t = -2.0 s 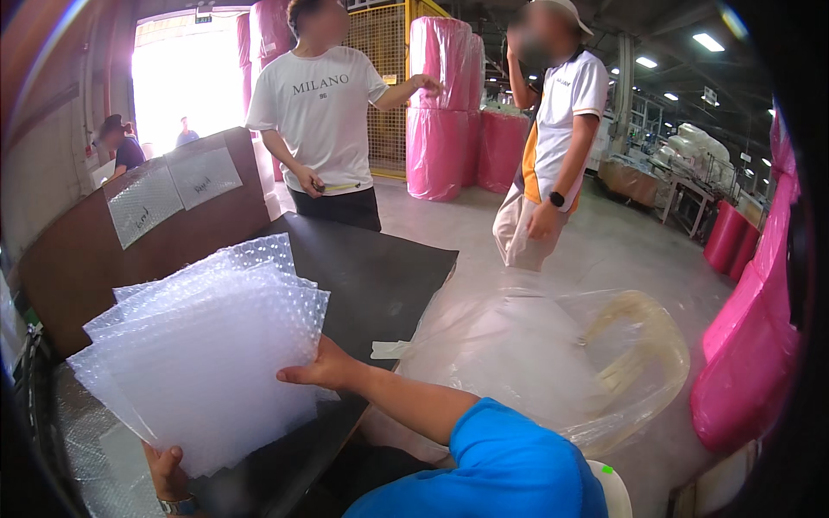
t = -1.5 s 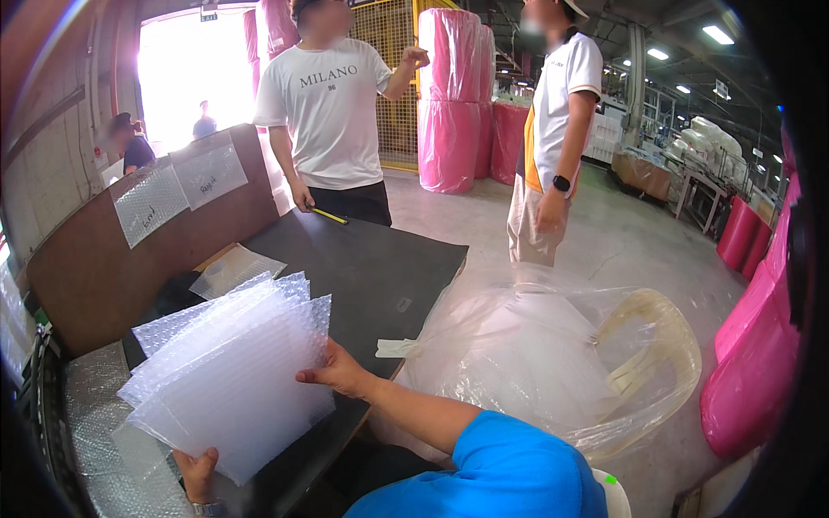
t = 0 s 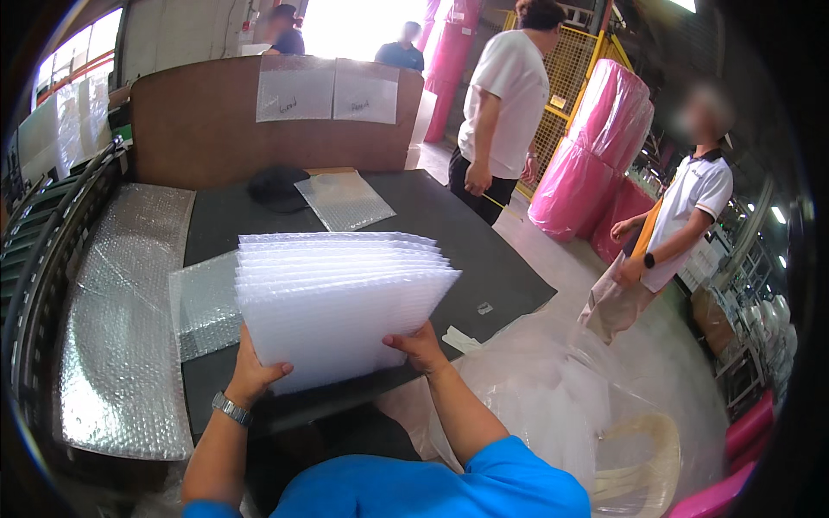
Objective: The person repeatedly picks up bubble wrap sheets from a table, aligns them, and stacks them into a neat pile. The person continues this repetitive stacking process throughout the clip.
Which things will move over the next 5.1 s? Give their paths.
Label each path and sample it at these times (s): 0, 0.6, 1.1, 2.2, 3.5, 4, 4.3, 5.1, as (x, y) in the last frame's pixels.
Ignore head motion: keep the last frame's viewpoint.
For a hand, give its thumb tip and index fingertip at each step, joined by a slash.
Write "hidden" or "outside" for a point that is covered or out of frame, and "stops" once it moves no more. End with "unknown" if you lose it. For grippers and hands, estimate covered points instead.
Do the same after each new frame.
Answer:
stack of bubble wrap sheets: (339, 315) (345, 305) (336, 304) (345, 303) (343, 300) (343, 311) (346, 316) (330, 290)
left hand: (293, 371)/(273, 321) (294, 352)/(280, 307) (284, 362)/(267, 312) (300, 349)/(280, 305) (300, 345)/(279, 302) (292, 345)/(267, 311) (292, 347)/(269, 313) (297, 346)/(268, 306)
right hand: (387, 341)/(392, 303) (387, 340)/(390, 310) (370, 337)/(376, 314) (478, 256)/(469, 231) (393, 176)/(396, 196) (432, 233)/(439, 237) (438, 253)/(438, 251) (406, 252)/(407, 238)

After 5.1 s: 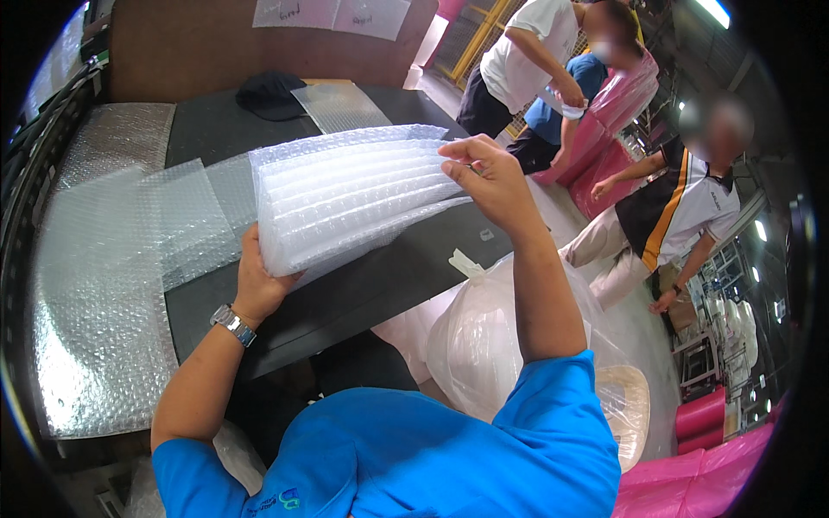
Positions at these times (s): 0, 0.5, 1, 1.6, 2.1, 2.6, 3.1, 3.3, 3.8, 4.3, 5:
stack of bubble wrap sheets: (352, 201) (347, 192) (347, 194) (346, 195) (353, 201) (351, 203) (331, 199) (326, 198) (324, 191) (253, 180) hidden
small stack of bubble wrap sheets: hidden hidden hidden hidden hidden hidden (559, 62) (509, 122) (435, 205) stops
left hand: (303, 267)/(271, 221) (303, 257)/(269, 215) (302, 254)/(268, 214) (302, 257)/(269, 216) (301, 259)/(270, 217) (303, 260)/(272, 216) (291, 245)/(274, 216) (289, 244)/(271, 216) (279, 239)/(262, 213) (212, 213)/(234, 208) unknown
right hand: (449, 165)/(447, 151) (440, 141)/(437, 131) (439, 152)/(440, 141) (424, 154)/(425, 129) (412, 168)/(404, 130) (419, 150)/(427, 117) (596, 133)/(591, 123) (536, 183)/(526, 185) (477, 226)/(469, 235) (459, 235)/(469, 225) (377, 246)/(364, 234)

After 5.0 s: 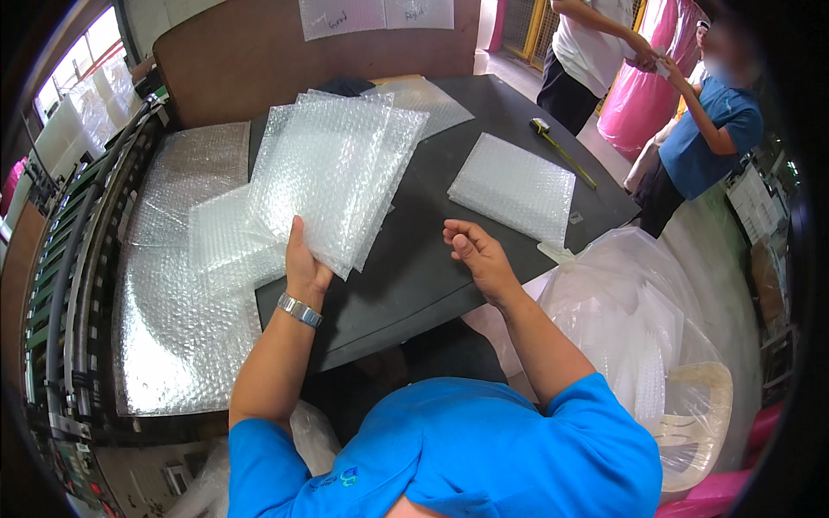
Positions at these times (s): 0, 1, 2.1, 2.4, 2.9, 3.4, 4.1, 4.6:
stack of bubble wrap sheets: hidden (666, 311) (623, 336) (636, 316) stops
small stack of bubble wrap sheets: (513, 188) (513, 188) (513, 188) (513, 188) (505, 189) (496, 199) (425, 232) (114, 467)
right hand: (457, 236)/(446, 225) (671, 346)/(674, 350) (610, 298)/(625, 289) (572, 251)/(577, 252) (515, 174)/(542, 159) (508, 177)/(537, 166) (466, 209)/(477, 188) (439, 210)/(425, 201)

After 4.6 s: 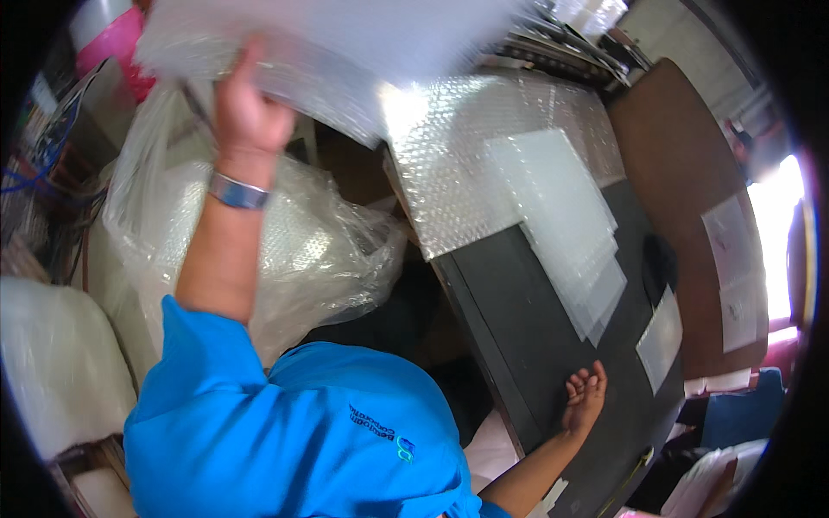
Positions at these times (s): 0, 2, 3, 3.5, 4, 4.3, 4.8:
small stack of bubble wrap sheets: (330, 52) hidden hidden (270, 213) stops
stack of bubble wrap sheets: hidden (593, 286) (668, 365) (616, 362) (620, 369) (625, 346) (628, 336)
left hand: (257, 49)/(271, 35) (564, 250)/(563, 203) (574, 318)/(620, 212) (560, 347)/(588, 302) (561, 355)/(589, 311) (571, 333)/(585, 292) (574, 338)/(586, 296)
right hand: (597, 379)/(599, 363) (595, 313)/(601, 315) (651, 391)/(705, 349) (635, 379)/(701, 333) (648, 430)/(643, 396) (660, 407)/(660, 393) (681, 298)/(681, 301)

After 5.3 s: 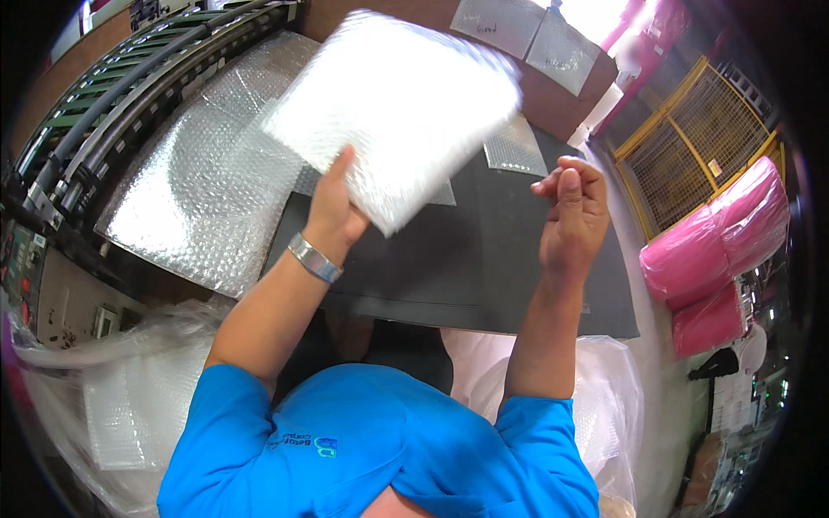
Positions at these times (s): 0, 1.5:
stack of bubble wrap sheets: (392, 117) (452, 178)
left hand: (351, 151)/(367, 145) (410, 242)/(407, 209)
right hand: (569, 171)/(558, 167) (499, 235)/(509, 215)

